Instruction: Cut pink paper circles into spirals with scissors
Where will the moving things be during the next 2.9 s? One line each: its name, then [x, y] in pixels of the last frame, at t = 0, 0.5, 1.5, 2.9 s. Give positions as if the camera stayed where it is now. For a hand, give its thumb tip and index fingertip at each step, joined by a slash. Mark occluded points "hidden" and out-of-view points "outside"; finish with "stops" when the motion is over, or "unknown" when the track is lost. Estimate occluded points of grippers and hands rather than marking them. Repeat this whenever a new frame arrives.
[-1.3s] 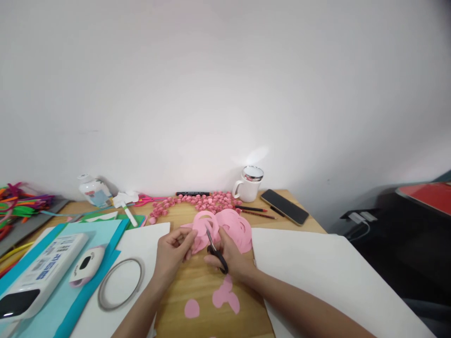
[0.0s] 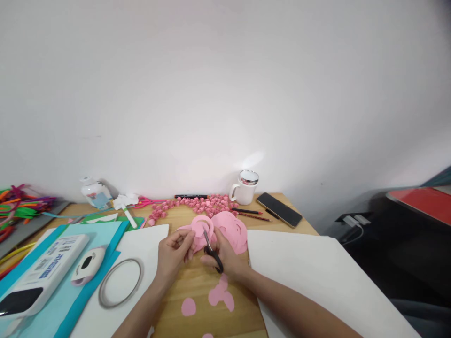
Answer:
black-handled scissors: [210, 249] [209, 249] [209, 250] [217, 224]
left hand: [196, 233]/[195, 242] [202, 236]/[198, 253] [200, 236]/[198, 248] [204, 244]/[203, 259]
right hand: [198, 262]/[203, 235] [198, 265]/[202, 229] [197, 268]/[201, 234] [214, 230]/[212, 228]

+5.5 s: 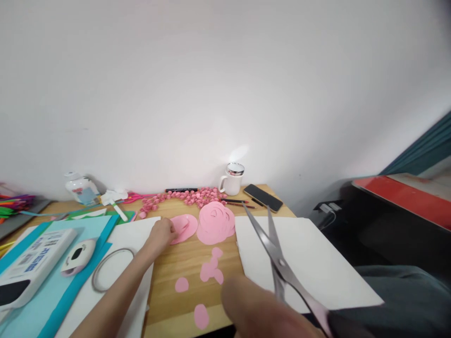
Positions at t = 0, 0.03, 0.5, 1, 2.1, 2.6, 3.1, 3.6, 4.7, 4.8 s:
black-handled scissors: hidden hidden [243, 211] [240, 214] [205, 223] stops
pink paper circle: [180, 226] [181, 226] [177, 227] [177, 228] [188, 201] stops
left hand: [174, 234]/[171, 239] [174, 234]/[171, 239] [174, 235]/[169, 242] [174, 221]/[170, 227] [195, 212]/[194, 219] [197, 214]/[195, 224] [198, 215]/[194, 229] stops

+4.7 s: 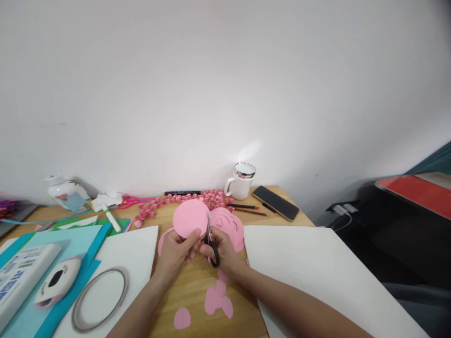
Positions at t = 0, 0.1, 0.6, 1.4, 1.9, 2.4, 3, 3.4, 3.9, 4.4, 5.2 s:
right hand: [198, 249]/[203, 244] [197, 250]/[202, 245] [197, 250]/[204, 244] [197, 250]/[205, 243] [198, 246]/[203, 242] [198, 248]/[201, 242] [198, 246]/[205, 233] [197, 248]/[205, 233] [199, 247]/[206, 230] stops

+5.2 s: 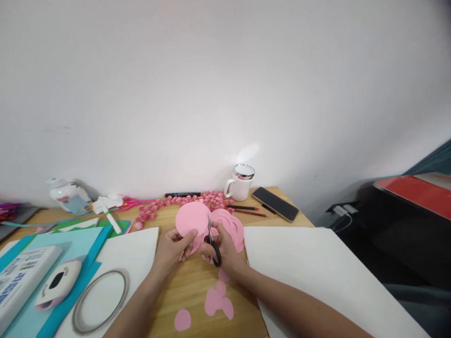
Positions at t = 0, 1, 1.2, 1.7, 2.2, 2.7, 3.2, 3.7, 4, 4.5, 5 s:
left hand: [199, 229]/[190, 249] [198, 229]/[189, 247] [198, 228]/[194, 243] [199, 231]/[190, 247] [198, 231]/[188, 245] [199, 232]/[189, 246] [196, 225]/[192, 238] [198, 232]/[188, 247] [198, 230]/[188, 247] [197, 226]/[192, 239] [198, 231]/[190, 246]

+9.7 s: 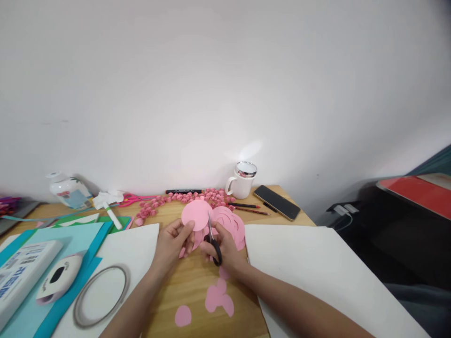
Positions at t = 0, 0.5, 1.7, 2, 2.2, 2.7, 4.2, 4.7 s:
left hand: [198, 223]/[193, 235] [201, 228]/[189, 245] [199, 230]/[190, 242] [198, 229]/[190, 241] [198, 228]/[190, 239] [198, 227]/[192, 240] [200, 228]/[193, 241] [203, 231]/[194, 243]

